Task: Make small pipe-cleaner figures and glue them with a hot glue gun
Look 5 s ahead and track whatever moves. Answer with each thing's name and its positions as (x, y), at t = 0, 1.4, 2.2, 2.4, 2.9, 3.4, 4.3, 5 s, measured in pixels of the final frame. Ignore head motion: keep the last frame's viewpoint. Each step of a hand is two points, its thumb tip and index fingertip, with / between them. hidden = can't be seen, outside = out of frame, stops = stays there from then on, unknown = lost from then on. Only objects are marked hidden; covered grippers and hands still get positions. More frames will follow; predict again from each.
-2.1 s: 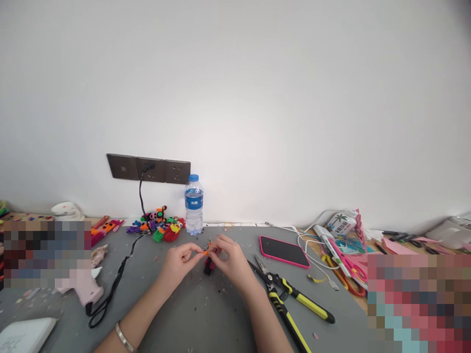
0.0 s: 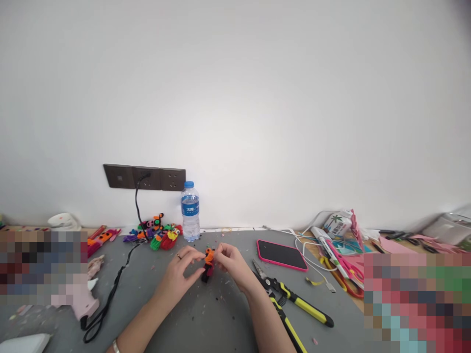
left hand: (200, 265)/(204, 260) (201, 266)/(204, 268) (201, 267)/(204, 269) (202, 269)/(205, 267) (202, 269)/(205, 269) (202, 268)/(204, 271) stops
right hand: (215, 257)/(221, 260) (213, 265)/(217, 267) stops

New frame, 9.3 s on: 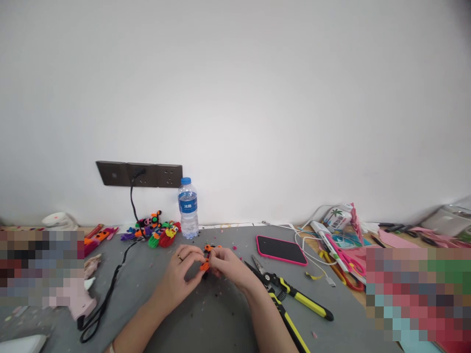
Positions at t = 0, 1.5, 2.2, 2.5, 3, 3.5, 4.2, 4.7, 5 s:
right hand: (211, 265)/(216, 266) (211, 264)/(215, 266) (211, 264)/(215, 265) (211, 264)/(216, 265) (211, 251)/(216, 257) (206, 251)/(209, 258) stops

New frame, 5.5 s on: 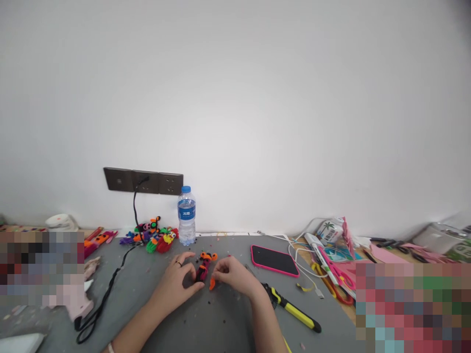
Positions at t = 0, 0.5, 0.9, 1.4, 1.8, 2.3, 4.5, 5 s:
orange, magenta and black pipe-cleaner figure: (205, 266) (208, 268) (205, 272) (203, 279) (194, 277) (172, 272) hidden (163, 241)
pink hot glue gun: (74, 295) (74, 295) (74, 295) (74, 295) (74, 295) (74, 295) (132, 235) (207, 276)
left hand: (197, 283)/(192, 284) (195, 279)/(192, 279) (193, 278)/(191, 277) (194, 282)/(191, 276) (197, 274)/(197, 272) (196, 280)/(202, 280) unknown
right hand: (214, 277)/(215, 284) (212, 274)/(211, 282) (207, 268)/(208, 275) (202, 261)/(202, 263) (207, 257)/(203, 261) (203, 262)/(196, 267) (112, 270)/(118, 257) (200, 296)/(192, 295)

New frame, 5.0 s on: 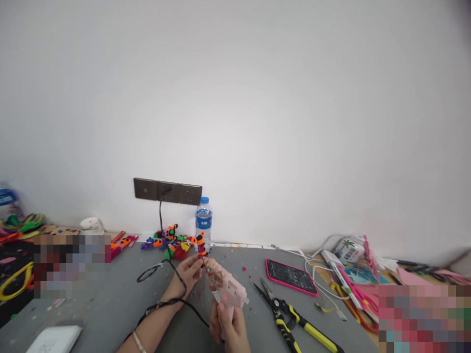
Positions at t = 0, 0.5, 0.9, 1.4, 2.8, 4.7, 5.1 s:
orange, magenta and black pipe-cleaner figure: (200, 246) (203, 252) (202, 252) (203, 252) (202, 253) (209, 255) (215, 261)
pink hot glue gun: (226, 284) (231, 280) (231, 283) (231, 282) (233, 281) (120, 272) (119, 284)
left hand: (201, 261)/(202, 259) (202, 262)/(205, 261) (202, 263)/(206, 261) (202, 264)/(205, 261) (201, 264)/(204, 261) (208, 267)/(208, 262) (212, 273)/(214, 267)
right hand: (222, 303)/(212, 302) (227, 291)/(222, 313) (226, 293)/(221, 314) (226, 293)/(215, 301) (228, 291)/(217, 297) (103, 315)/(129, 261) (119, 321)/(127, 272)

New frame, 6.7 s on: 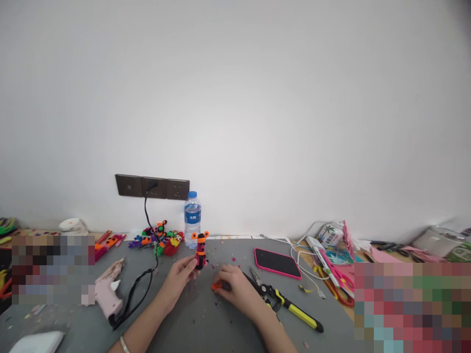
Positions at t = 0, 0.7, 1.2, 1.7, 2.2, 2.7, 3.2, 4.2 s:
orange, magenta and black pipe-cleaner figure: (200, 251) (198, 248) (201, 251) (203, 253) (204, 254) (207, 259) (211, 264) (204, 255)
small orange pipe-cleaner piece: (216, 285) (217, 277) (221, 267) (224, 266) (223, 264) (218, 270) (217, 271) (213, 263)
left hand: (198, 259)/(203, 257) (195, 257)/(201, 257) (198, 260)/(204, 261) (200, 261)/(205, 261) (200, 261)/(205, 262) (204, 267)/(211, 267) (208, 273)/(214, 270) (202, 265)/(206, 261)
right hand: (217, 289)/(214, 289) (221, 277)/(218, 279) (224, 267)/(224, 265) (224, 265)/(225, 260) (225, 267)/(225, 262) (218, 271)/(217, 270) (218, 271)/(215, 272) (226, 268)/(225, 272)

